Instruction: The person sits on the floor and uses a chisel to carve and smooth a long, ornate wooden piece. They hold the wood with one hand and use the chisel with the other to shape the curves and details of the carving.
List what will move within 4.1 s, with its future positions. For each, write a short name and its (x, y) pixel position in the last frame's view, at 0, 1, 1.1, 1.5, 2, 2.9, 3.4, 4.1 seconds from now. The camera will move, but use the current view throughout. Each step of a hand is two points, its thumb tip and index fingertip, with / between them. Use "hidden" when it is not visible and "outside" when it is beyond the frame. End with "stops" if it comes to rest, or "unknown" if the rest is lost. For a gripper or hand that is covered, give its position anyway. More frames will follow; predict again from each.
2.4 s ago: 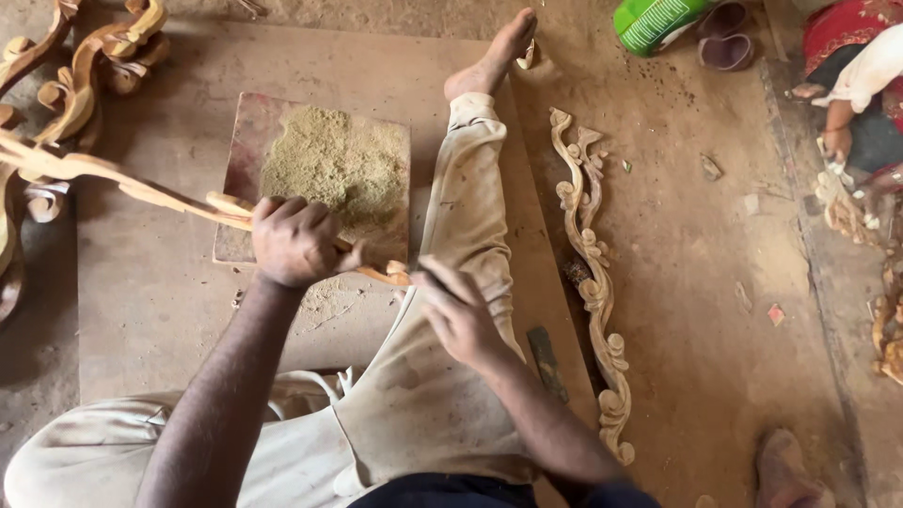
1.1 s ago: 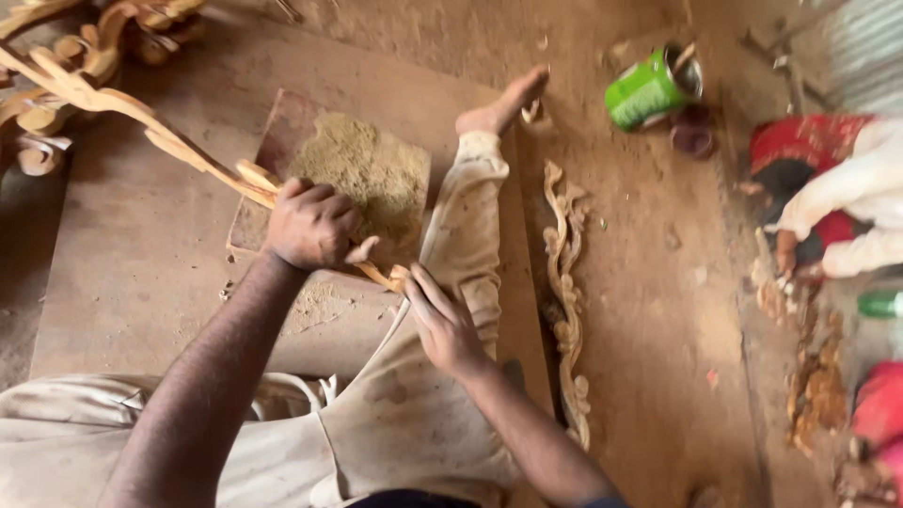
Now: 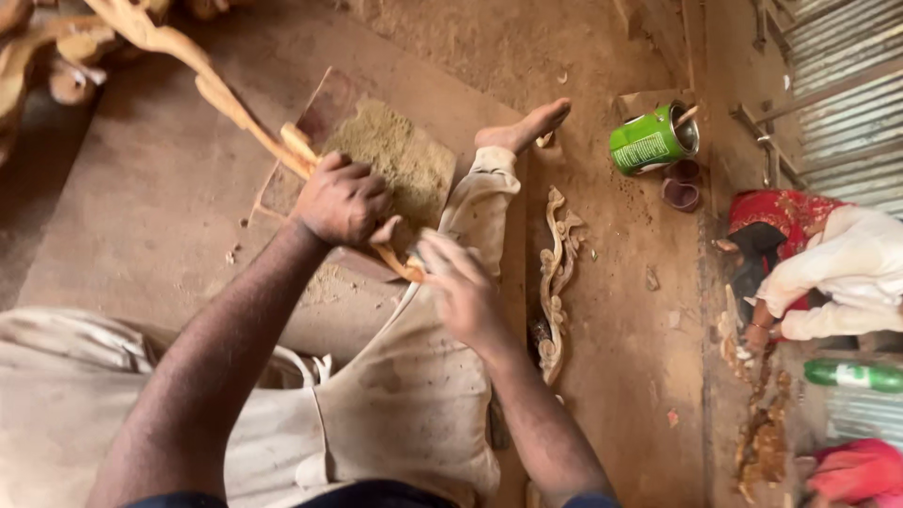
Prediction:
long carved wooden scroll piece: (212, 85) (240, 102) (242, 100) (257, 95) (256, 111) (222, 94) (238, 102) (216, 148)
small gray sanding block: (420, 254) (424, 276) (415, 274) (432, 279) (443, 274) (432, 332) (411, 319) (418, 311)
left hand: (397, 222)/(375, 211) (411, 230)/(387, 219) (412, 231)/(389, 219) (420, 236)/(399, 222) (411, 232)/(391, 220) (391, 224)/(370, 216) (372, 237)/(336, 218) (358, 256)/(347, 192)
right hand: (434, 296)/(422, 268) (433, 277)/(423, 280) (435, 279)/(424, 280) (436, 293)/(427, 284) (436, 286)/(426, 274) (414, 322)/(415, 292) (396, 323)/(414, 293) (416, 323)/(422, 294)

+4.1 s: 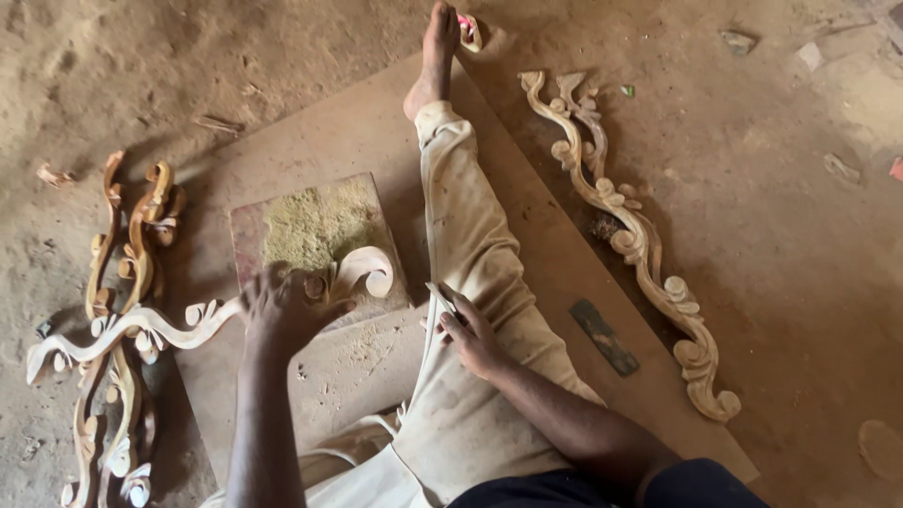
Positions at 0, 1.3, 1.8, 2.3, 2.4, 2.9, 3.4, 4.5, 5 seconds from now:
long carved wooden scroll piece: (190, 336) (248, 406) (175, 370) (152, 307) (149, 317) (169, 301) (158, 304) (143, 330) (187, 308)
small gray sanding block: (446, 302) (392, 237) (392, 246) (386, 227) (403, 249) (425, 227) (381, 220) (388, 220) (390, 239)
left hand: (351, 309)/(307, 273) (361, 291)/(353, 283) (376, 278)/(364, 271) (379, 270)/(369, 260) (375, 267)/(366, 258) (362, 270)/(356, 262) (364, 261)/(359, 257) (371, 263)/(364, 254) (391, 260)/(384, 248)
right hand: (446, 315)/(443, 284) (403, 273)/(364, 234) (395, 268)/(359, 235) (396, 272)/(371, 233) (399, 274)/(372, 231) (399, 240)/(394, 221) (387, 247)/(381, 232) (396, 243)/(384, 227) (386, 250)/(374, 242)

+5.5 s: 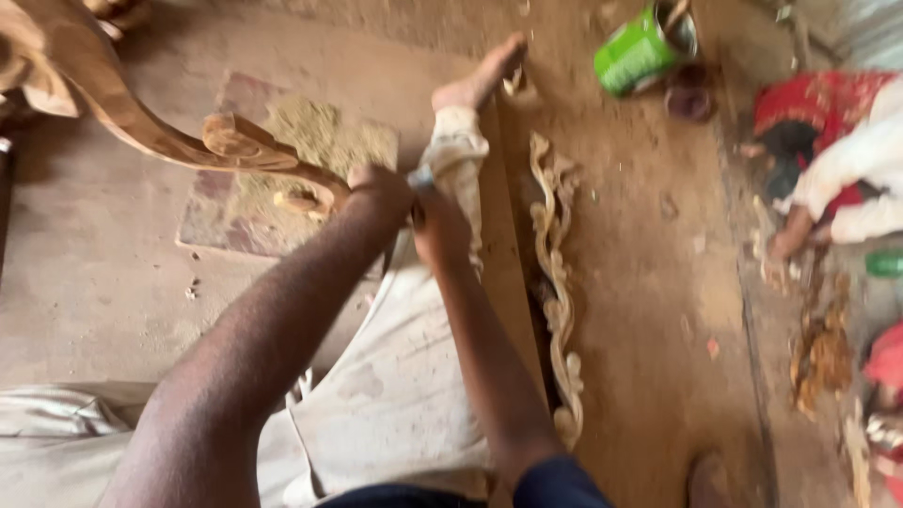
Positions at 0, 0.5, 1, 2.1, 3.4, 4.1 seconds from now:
long carved wooden scroll piece: (148, 138) (143, 181) (135, 184) (135, 261) (137, 276) (161, 270)
small gray sanding block: (420, 182) (419, 181) (438, 212) (398, 208) (442, 187) (404, 181)
left hand: (393, 224)/(386, 210) (389, 218)/(382, 206) (383, 228)/(381, 216) (386, 219)/(371, 218) (374, 227)/(367, 222) (395, 233)/(386, 228)
right hand: (417, 209)/(414, 204) (418, 208)/(416, 193) (437, 211)/(434, 192) (413, 236)/(417, 199) (428, 208)/(421, 180) (412, 207)/(408, 197)

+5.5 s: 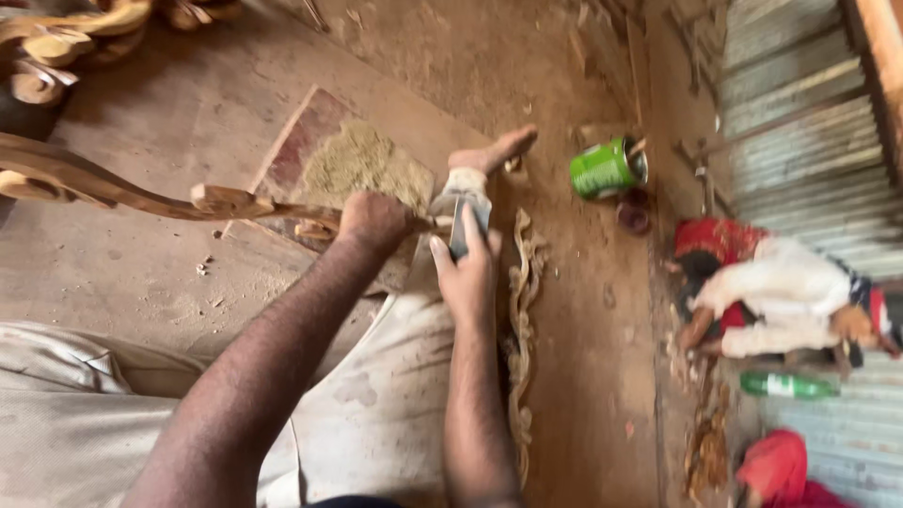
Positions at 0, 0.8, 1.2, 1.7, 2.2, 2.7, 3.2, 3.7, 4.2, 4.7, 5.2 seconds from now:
long carved wooden scroll piece: (141, 200) (171, 99) (219, 30) (477, 37) (558, 26) outside outside outside outside outside outside
small gray sanding block: (468, 226) (428, 219) (425, 228) (461, 249) (415, 156) (401, 171) (401, 190) (401, 209) (401, 229) (422, 202) (442, 177)
left hand: (401, 232)/(394, 229) (135, 125)/(30, 88) outside outside outside outside outside outside (634, 6)/outside (665, 28)/outside outside
right hand: (425, 241)/(444, 211) (404, 244)/(419, 197) (410, 242)/(433, 199) (473, 253)/(450, 221) (412, 176)/(398, 158) (392, 186)/(417, 142) (344, 196)/(360, 161) (359, 184)/(384, 156) (381, 215)/(397, 167) (384, 198)/(403, 171) (410, 177)/(415, 154)

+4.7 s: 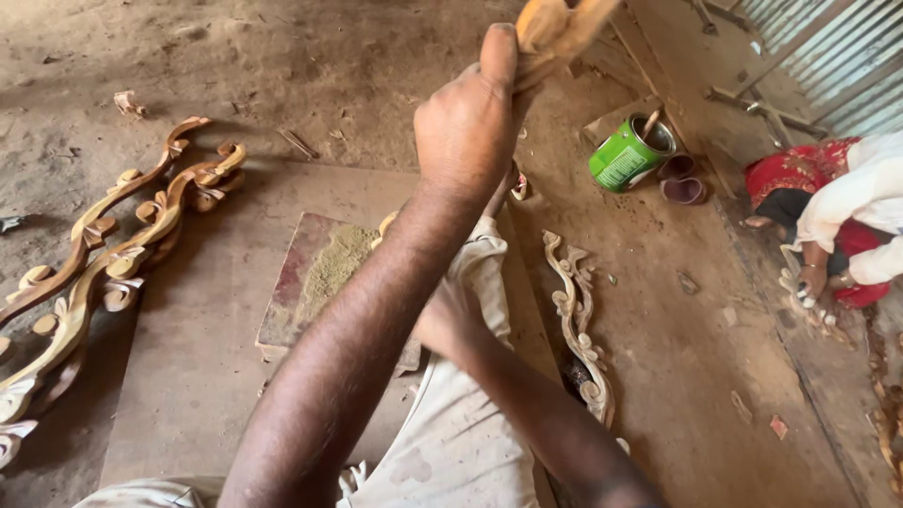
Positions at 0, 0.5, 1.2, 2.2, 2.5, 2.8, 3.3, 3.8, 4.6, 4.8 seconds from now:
long carved wooden scroll piece: (536, 63) (477, 40) (459, 40) (454, 21) (468, 24) (499, 64) (498, 107) (365, 191) (370, 167) (394, 131)
small gray sanding block: (433, 282) (443, 254) (414, 259) (415, 244) (415, 262) (404, 253) (408, 259) (382, 284) (361, 281) (367, 286)
left hand: (544, 83)/(504, 41) (479, 55)/(448, 20) (464, 44)/(448, 29) (467, 32)/(461, 18) (479, 35)/(475, 25) (507, 72)/(500, 59) (504, 115)/(503, 99) (348, 164)/(324, 112) (357, 159)/(349, 130) (396, 147)/(392, 119)
right hand: (402, 290)/(412, 261) (416, 266)/(415, 245) (401, 264)/(400, 252) (401, 256)/(407, 255) (404, 261)/(413, 269) (402, 266)/(409, 274) (410, 266)/(407, 268) (391, 281)/(379, 251) (378, 306)/(365, 284) (376, 303)/(358, 288)

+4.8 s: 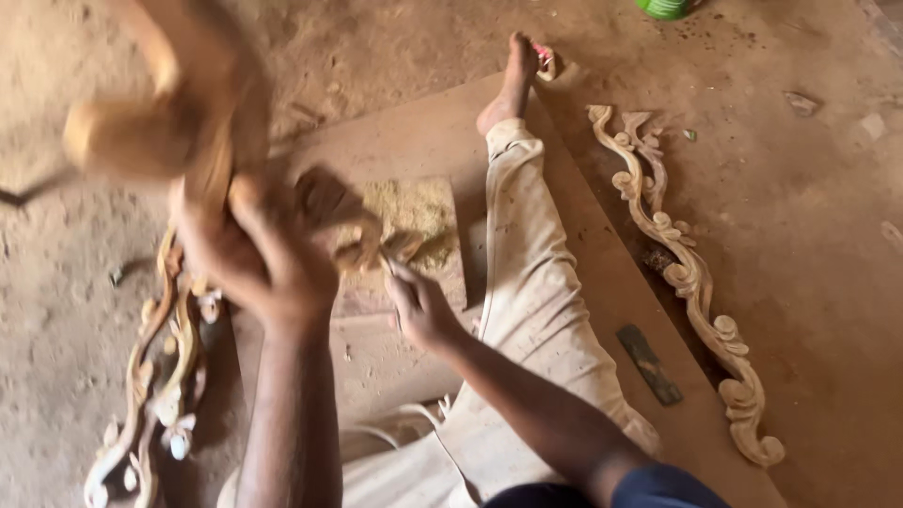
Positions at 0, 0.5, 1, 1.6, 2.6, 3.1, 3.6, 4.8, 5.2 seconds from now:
long carved wooden scroll piece: (233, 162) (240, 100) (221, 116) (250, 190) (272, 274) (257, 285) (219, 333) (299, 433) (285, 477)
small gray sanding block: (391, 265) (392, 280) (409, 263) (377, 258) (365, 259) (375, 260) (367, 285) (329, 372) (365, 332)
left hand: (238, 181)/(229, 149) (247, 132)/(251, 108) (234, 122)/(226, 95) (230, 205)/(227, 177) (253, 274)/(235, 244) (258, 289)/(186, 246) (203, 355)/(177, 332) (263, 447)/(244, 492) (254, 469)/(249, 496)
right hand: (402, 280)/(386, 268) (373, 289)/(383, 245) (385, 294)/(390, 249) (369, 285)/(363, 245) (392, 301)/(372, 228) (392, 322)/(366, 249) (401, 338)/(366, 288) (380, 397)/(348, 352) (388, 371)/(349, 331)

